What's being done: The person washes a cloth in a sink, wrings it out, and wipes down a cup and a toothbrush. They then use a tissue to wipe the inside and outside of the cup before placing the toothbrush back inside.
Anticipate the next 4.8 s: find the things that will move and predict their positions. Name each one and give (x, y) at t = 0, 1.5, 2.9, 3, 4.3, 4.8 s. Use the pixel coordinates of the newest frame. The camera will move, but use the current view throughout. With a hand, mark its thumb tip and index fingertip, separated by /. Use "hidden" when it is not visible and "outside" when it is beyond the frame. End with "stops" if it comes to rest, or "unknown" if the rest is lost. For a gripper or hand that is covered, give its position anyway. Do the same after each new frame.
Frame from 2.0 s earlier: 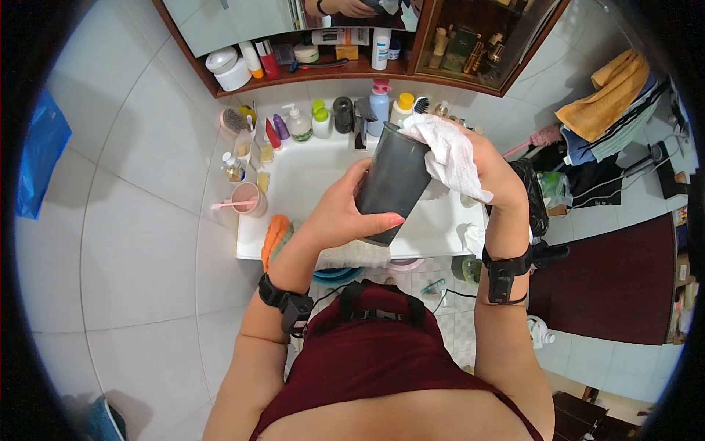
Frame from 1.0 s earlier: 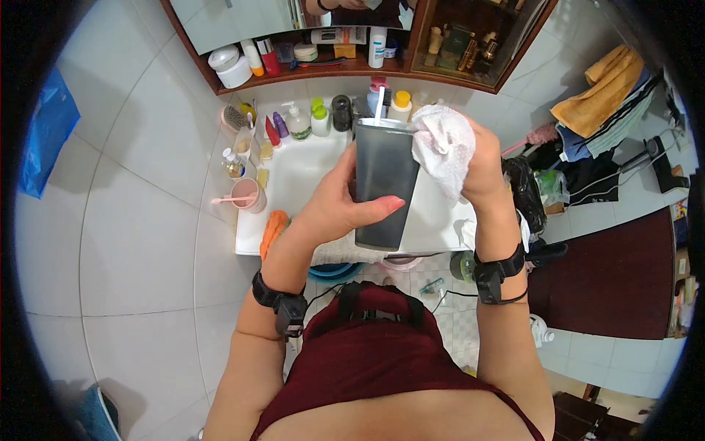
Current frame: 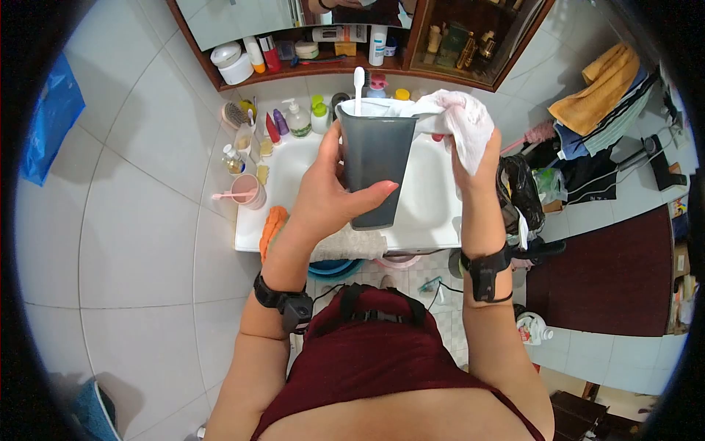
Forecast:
dark gray plastic cup: (376, 163) (346, 107) (357, 108) (345, 89) (320, 98) (342, 105)
white tissue: (462, 123) (372, 140) (408, 101) (370, 132) (364, 164) (376, 140)
white toothbrush with black bristles: (358, 94) (369, 69) (384, 59) (370, 49) (295, 27) (337, 69)
left hand: (390, 183)/(355, 120) (366, 141)/(323, 92) (351, 122)/(330, 89) (339, 113)/(319, 87) (290, 67)/(284, 58) (336, 104)/(316, 86)
right hand: (450, 108)/(443, 98) (352, 132)/(363, 102) (376, 81)/(381, 53) (349, 123)/(373, 78) (338, 164)/(366, 115) (339, 150)/(357, 120)

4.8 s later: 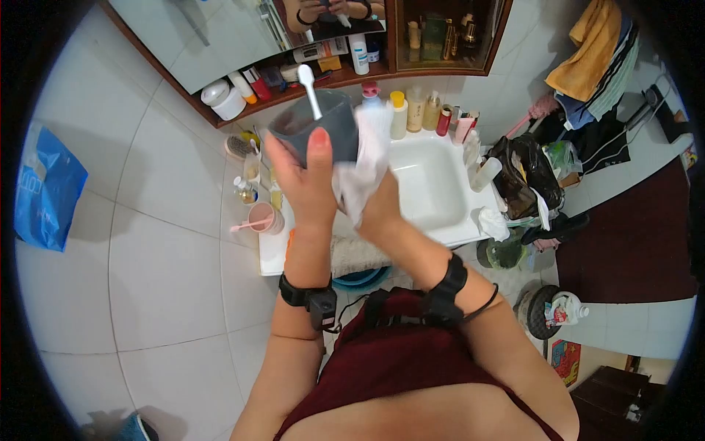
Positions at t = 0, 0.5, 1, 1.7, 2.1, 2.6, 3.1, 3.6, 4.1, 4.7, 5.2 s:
dark gray plastic cup: (325, 130) (343, 154) (334, 142) (347, 145) (353, 157) (340, 145) (346, 143) (340, 120) (358, 128) (325, 151) (333, 167)
white tissue: (367, 158) (393, 163) (369, 197) (402, 172) (386, 127) (378, 143) (386, 139) (384, 165) (394, 141) (411, 151) (406, 146)
white toothbrush with black bristles: (312, 96) (296, 108) (290, 107) (290, 94) (310, 123) (307, 109) (299, 108) (291, 112) (314, 121) (272, 129) (290, 142)
left hand: (317, 132)/(297, 116) (332, 147)/(315, 118) (321, 137)/(303, 120) (278, 151)/(300, 117) (347, 149)/(321, 110) (339, 130)/(312, 108) (314, 123)/(314, 103) (331, 121)/(298, 95) (357, 136)/(316, 102) (290, 146)/(284, 118) (311, 164)/(295, 134)
right hand: (332, 175)/(343, 142) (378, 169)/(369, 142) (344, 195)/(358, 155) (383, 175)/(376, 151) (363, 139)/(365, 119) (354, 145)/(348, 128) (380, 120)/(355, 118) (393, 126)/(354, 119) (388, 127)/(354, 124) (443, 118)/(390, 101) (412, 128)/(394, 125)

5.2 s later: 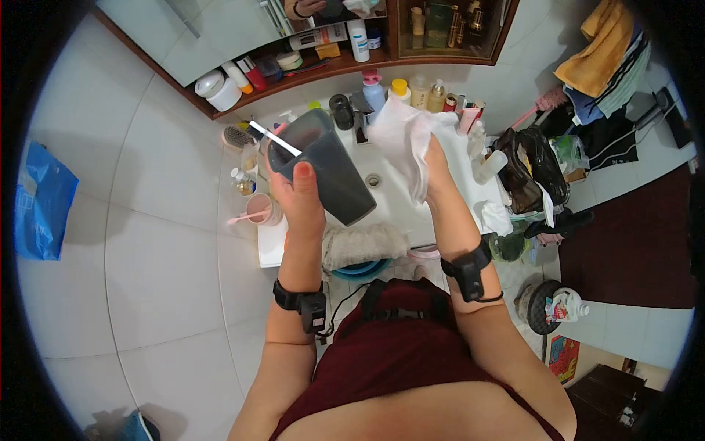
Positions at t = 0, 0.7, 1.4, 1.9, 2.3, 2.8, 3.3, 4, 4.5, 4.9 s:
dark gray plastic cup: (324, 165) (334, 157) (391, 201) (357, 167) (366, 189) (347, 166) (363, 159) (365, 182) (358, 168) (374, 205)
white tissue: (405, 140) (365, 122) (353, 131) (382, 139) (367, 156) (375, 150) (388, 145) (367, 144) (365, 149) (360, 167)
white toothbrush with black bristles: (278, 140) (336, 128) (424, 211) (400, 177) (411, 183) (389, 185) (411, 166) (371, 147) (370, 143) (372, 182)
left hand: (299, 164)/(285, 130) (367, 195)/(307, 123) (393, 251)/(378, 158) (387, 201)/(335, 131) (379, 227)/(351, 152) (370, 194)/(324, 135) (380, 198)/(338, 135) (376, 220)/(351, 148) (368, 192)/(337, 138) (366, 249)/(381, 177)
right hand: (411, 122)/(393, 117) (358, 136)/(348, 128) (363, 134)/(351, 139) (389, 132)/(383, 127) (367, 147)/(369, 140) (383, 141)/(383, 139) (388, 133)/(390, 131) (373, 155)/(355, 135) (375, 136)/(380, 133) (366, 159)/(359, 156)

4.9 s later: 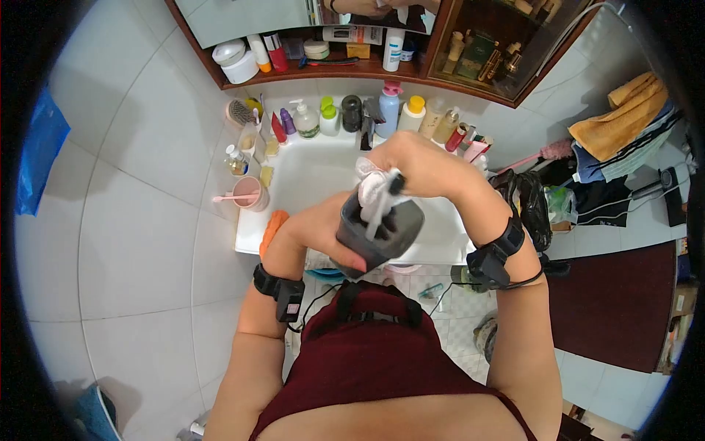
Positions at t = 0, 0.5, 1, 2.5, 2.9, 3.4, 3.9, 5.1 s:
dark gray plastic cup: (378, 228) (374, 178) (345, 141) (354, 196) (368, 211) (300, 202) (212, 224) (233, 231)
white tissue: (372, 186) (393, 147) (377, 184) (412, 188) (423, 187) (352, 194) (308, 245) (325, 250)
white toothbrush with black bristles: (381, 205) (408, 176) (344, 116) (377, 154) (349, 180) (260, 171) (197, 231) (230, 240)
left hand: (362, 271)/(390, 201) (385, 220)/(362, 149) (369, 169)/(322, 124) (373, 232)/(344, 169) (381, 255)/(358, 172) (306, 217)/(284, 177) (229, 232)/(198, 226) (282, 235)/(257, 232)
right hand: (381, 180)/(374, 175) (387, 142)/(371, 133) (383, 171)/(372, 153) (396, 192)/(400, 159) (404, 168)/(373, 153) (334, 184)/(315, 176) (296, 238)/(287, 231) (323, 233)/(315, 231)

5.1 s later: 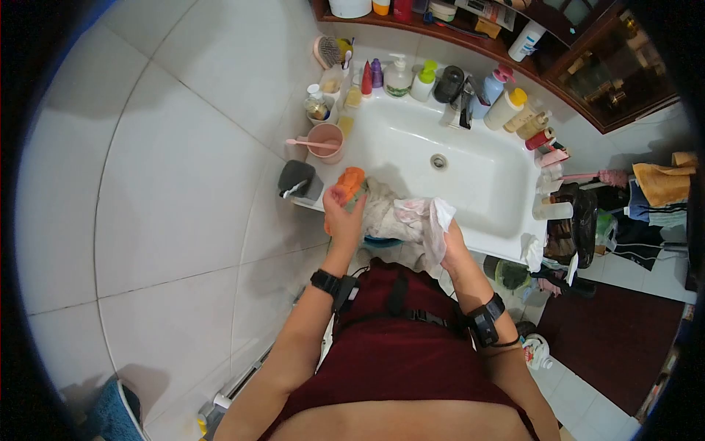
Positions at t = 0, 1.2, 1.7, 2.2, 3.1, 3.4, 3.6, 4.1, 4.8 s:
white tissue: (425, 226) (487, 233) (511, 225) (557, 211) (585, 184) (584, 147) (566, 177) (588, 172) (601, 192)
pink mug with hearts: (326, 143) (380, 155) (472, 180) (543, 179) (570, 187) (574, 194) (570, 164) (568, 189) (566, 184)
pink toothbrush: (311, 143) (361, 148) (462, 146) (554, 155) (598, 156) (606, 164) (598, 128) (600, 151) (586, 138)
left hand: (366, 197)/(334, 188) (402, 171)/(355, 143) (473, 200)/(444, 139) (556, 224)/(520, 130) (578, 223)/(563, 129) (580, 225)/(565, 128) (585, 190)/(553, 103) (578, 204)/(558, 128) (578, 210)/(557, 142)
right hand: (428, 208)/(416, 203) (519, 209)/(473, 191) (529, 208)/(505, 190) (541, 198)/(570, 172) (573, 180)/(576, 156) (576, 154)/(561, 141) (550, 177)/(552, 151) (585, 171)/(574, 148) (592, 184)/(599, 174)

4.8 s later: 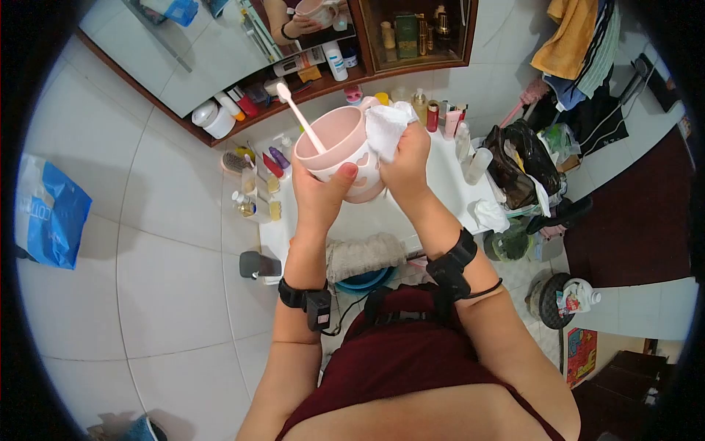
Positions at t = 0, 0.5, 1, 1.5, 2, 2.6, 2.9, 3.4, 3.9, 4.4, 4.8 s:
white tissue: (387, 127) (374, 129) (368, 144) (370, 140) (389, 109) (386, 107) (376, 142) (391, 114) (397, 105) (406, 93) (396, 116)
pink mug with hearts: (340, 153) (335, 155) (327, 142) (323, 127) (333, 133) (339, 136) (327, 121) (333, 122) (343, 136) (353, 136) (340, 133)
pink toothbrush: (302, 119) (312, 109) (304, 98) (303, 89) (327, 87) (329, 85) (313, 74) (310, 77) (330, 86) (358, 86) (352, 71)
left hand: (355, 162)/(324, 132) (342, 170)/(329, 132) (325, 156)/(310, 123) (337, 138)/(302, 118) (347, 140)/(310, 119) (331, 142)/(316, 117) (315, 120)/(309, 106) (329, 126)/(313, 106) (333, 149)/(318, 114) (361, 158)/(327, 119) (308, 146)/(319, 116)
right hand: (364, 131)/(371, 117) (358, 140)/(371, 99) (353, 146)/(366, 109) (356, 139)/(357, 122) (369, 107)/(361, 101) (364, 111)/(363, 97) (350, 140)/(356, 119) (366, 121)/(364, 104) (379, 105)/(370, 102) (395, 86)/(385, 79) (402, 92)/(382, 84)

